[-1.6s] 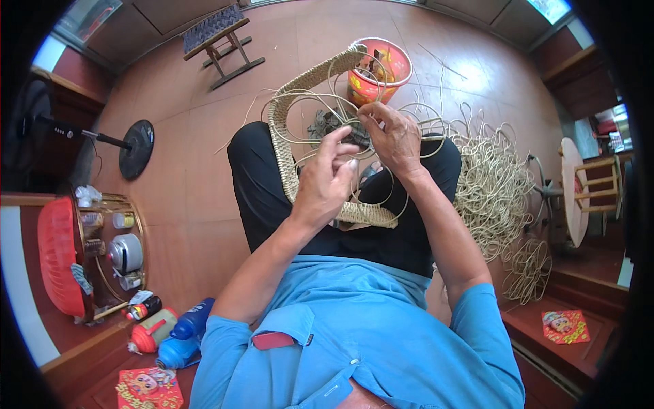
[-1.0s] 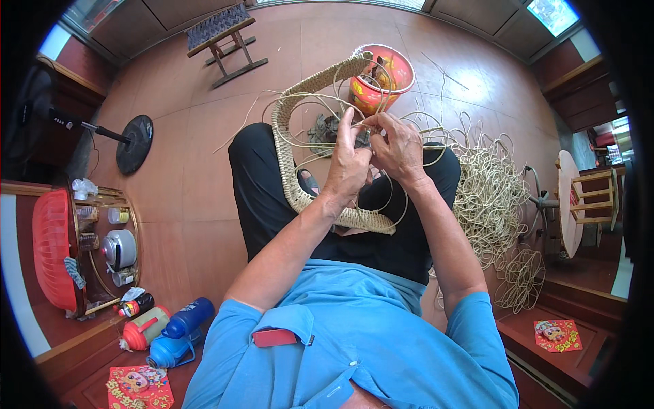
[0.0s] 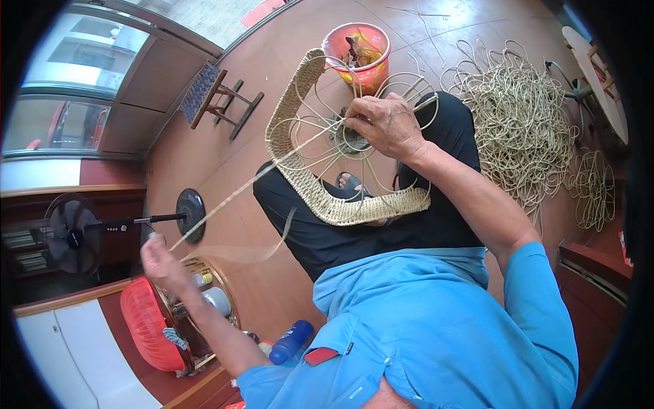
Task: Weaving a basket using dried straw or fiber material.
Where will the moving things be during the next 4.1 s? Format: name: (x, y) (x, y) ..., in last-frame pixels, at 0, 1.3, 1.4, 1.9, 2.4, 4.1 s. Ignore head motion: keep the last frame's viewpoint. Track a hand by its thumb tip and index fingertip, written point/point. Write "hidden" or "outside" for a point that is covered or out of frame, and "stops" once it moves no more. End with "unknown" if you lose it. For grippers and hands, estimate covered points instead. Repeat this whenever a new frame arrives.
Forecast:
partly woven straw basket: (322, 148) (239, 119) (246, 121) (235, 94) (237, 92) (277, 52)
long straw weaving strand: (250, 184) (249, 165) (237, 178) (257, 156) hidden hidden
left hand: (153, 235)/(157, 235) (168, 259)/(173, 255) (165, 256)/(171, 252) (195, 275)/(201, 272) (297, 312)/(301, 308) (401, 329)/(403, 328)
right hand: (349, 123)/(355, 119) (242, 78)/(252, 74) (250, 80)/(259, 78) (232, 53)/(244, 49) (237, 36)/(234, 33) outside/(221, 5)

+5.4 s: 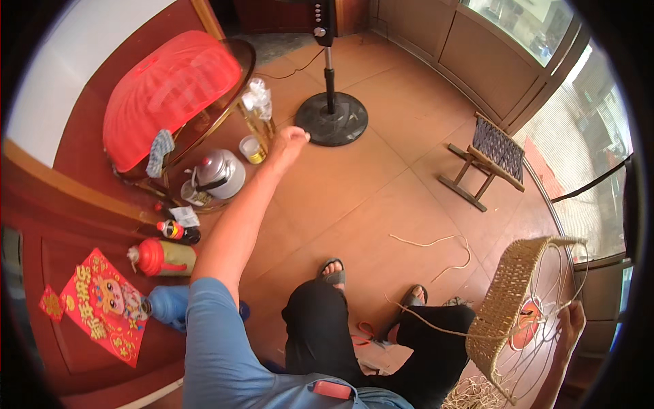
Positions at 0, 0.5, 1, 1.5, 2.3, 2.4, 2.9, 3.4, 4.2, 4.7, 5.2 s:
partly woven straw basket: (521, 307) (537, 338) (520, 360) (502, 375) (506, 372) (506, 368) (506, 369) (508, 371) (501, 372) (493, 366) (499, 367)
black pedestal fan: (325, 41) (325, 41) (327, 42) (328, 43) (323, 69) (319, 70) (325, 73) stops
left hand: (307, 137)/(303, 135) (320, 75)/(299, 72) (333, 42)/(300, 33) (326, 38)/(297, 32) (320, 65)/(288, 57) (318, 67)/(285, 59) (300, 71)/(292, 73) (307, 60)/(315, 68) (301, 71)/(297, 64) (298, 60)/(310, 69) (306, 61)/(310, 69)
right hand: (567, 308)/(564, 314) (557, 337)/(557, 341) (542, 365)/(543, 367) (533, 393)/(533, 381) (530, 372)/(529, 375) (529, 368)/(529, 372) (526, 374)/(525, 377) (527, 376)/(526, 380) (520, 377)/(519, 381) (517, 377)/(518, 378) (515, 380)/(515, 380)

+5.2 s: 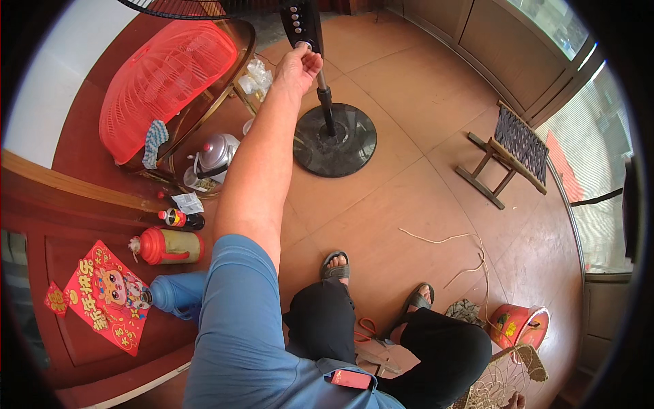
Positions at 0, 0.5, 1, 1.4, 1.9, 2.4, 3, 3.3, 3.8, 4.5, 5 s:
partly woven straw basket: (503, 378) (505, 373) (504, 379) (492, 402) (516, 399) (540, 392) (530, 366) (498, 375) (495, 384) (504, 376) (503, 375)
long straw weaving strand: hidden hidden hidden hidden hidden hidden (523, 357) (489, 373) (505, 376) (513, 373) (502, 377)
left hand: (303, 41)/(308, 49) (306, 48)/(299, 55) (310, 51)/(301, 55) (316, 54)/(314, 64) (448, 270)/(444, 267) (464, 324)/(463, 318) (511, 355)/(509, 331) (474, 354)/(477, 345) (477, 372)/(486, 367) (476, 405)/(512, 378) (485, 394)/(492, 390)
right hand: (516, 394)/(516, 393) (514, 393)/(516, 391) (512, 397)/(512, 397) outside outside unknown

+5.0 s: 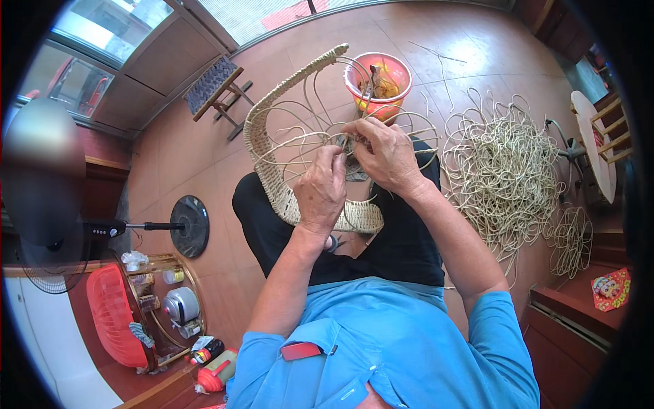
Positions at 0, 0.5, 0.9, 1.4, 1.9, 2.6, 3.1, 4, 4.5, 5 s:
partly woven straw basket: (301, 143) (302, 143) (298, 141) (295, 141) (296, 137) (321, 153) (300, 145) (311, 160) stops
long straw weaving strand: (307, 143) (327, 141) (335, 150) (334, 149) (313, 133) (333, 102) (186, 106) (336, 115) (340, 92) (340, 93)
left hand: (342, 158)/(336, 150) (339, 157)/(334, 159) (333, 159)/(329, 162) (336, 162)/(333, 163) (325, 160)/(324, 146) (343, 111)/(338, 91) (31, 108)/(39, 102) (329, 95)/(324, 92) (339, 56)/(331, 54) (337, 51)/(329, 50)
right hand: (357, 142)/(350, 129) (355, 145)/(349, 123) (348, 147)/(348, 132) (344, 146)/(347, 133) (341, 144)/(352, 139) (339, 142)/(354, 130) (330, 137)/(338, 138) (340, 139)/(352, 137) (344, 140)/(356, 137) (374, 92)/(379, 84)

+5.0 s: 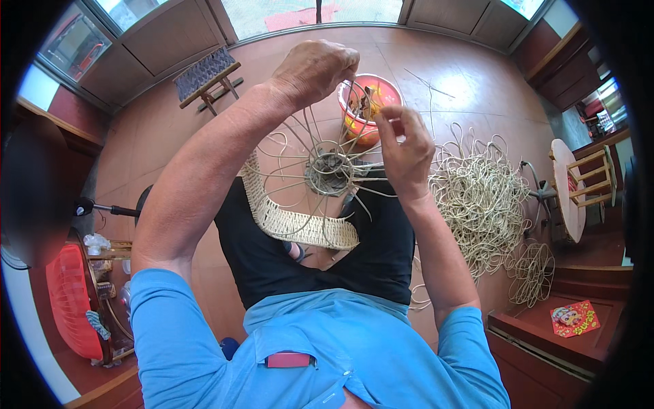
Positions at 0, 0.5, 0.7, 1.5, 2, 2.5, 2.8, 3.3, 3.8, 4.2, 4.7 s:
partly woven straw basket: (307, 174) (306, 166) (306, 160) (295, 156) (291, 157) (293, 158) (294, 159) (294, 160) (302, 160) (310, 165) (308, 157)
long straw weaving strand: (345, 112) (343, 115) (346, 98) (345, 106) (350, 102) (347, 101) (348, 101) (349, 100) (346, 99) (350, 94) (283, 29)
left hand: (352, 71)/(346, 68) (349, 70)/(343, 68) (350, 60)/(346, 59) (341, 107)/(338, 102) (347, 102)/(340, 94) (343, 111)/(339, 109) (342, 111)/(337, 103) (348, 102)/(339, 104) (342, 110)/(341, 99) (347, 80)/(353, 94) outside/(246, 7)
right hand: (379, 118)/(385, 112) (351, 82)/(353, 83) (351, 82)/(353, 79) (355, 87)/(353, 89) (357, 88)/(355, 90) (355, 91)/(352, 88) (356, 91)/(353, 88) (359, 85)/(356, 88) (356, 88)/(353, 89) (356, 91)/(359, 88) (361, 81)/(360, 90)

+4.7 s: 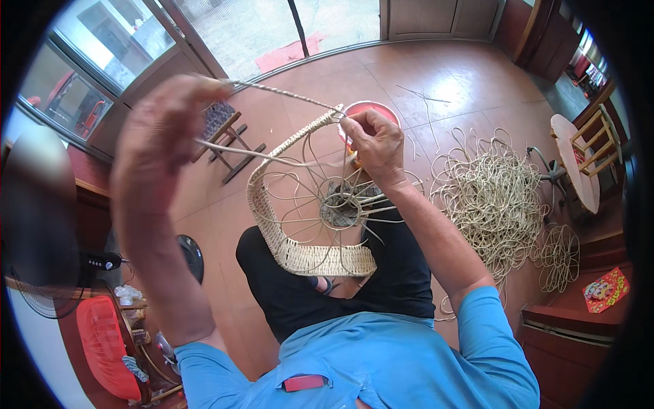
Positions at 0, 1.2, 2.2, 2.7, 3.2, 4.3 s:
long straw weaving strand: (261, 90) (339, 155) (345, 130) (341, 125) (238, 36) (339, 145)
left hand: (182, 82)/(222, 81) (341, 159)/(333, 147) (340, 116)/(350, 126) (339, 104)/(351, 118) (133, 49)/(114, 37) (338, 145)/(344, 134)

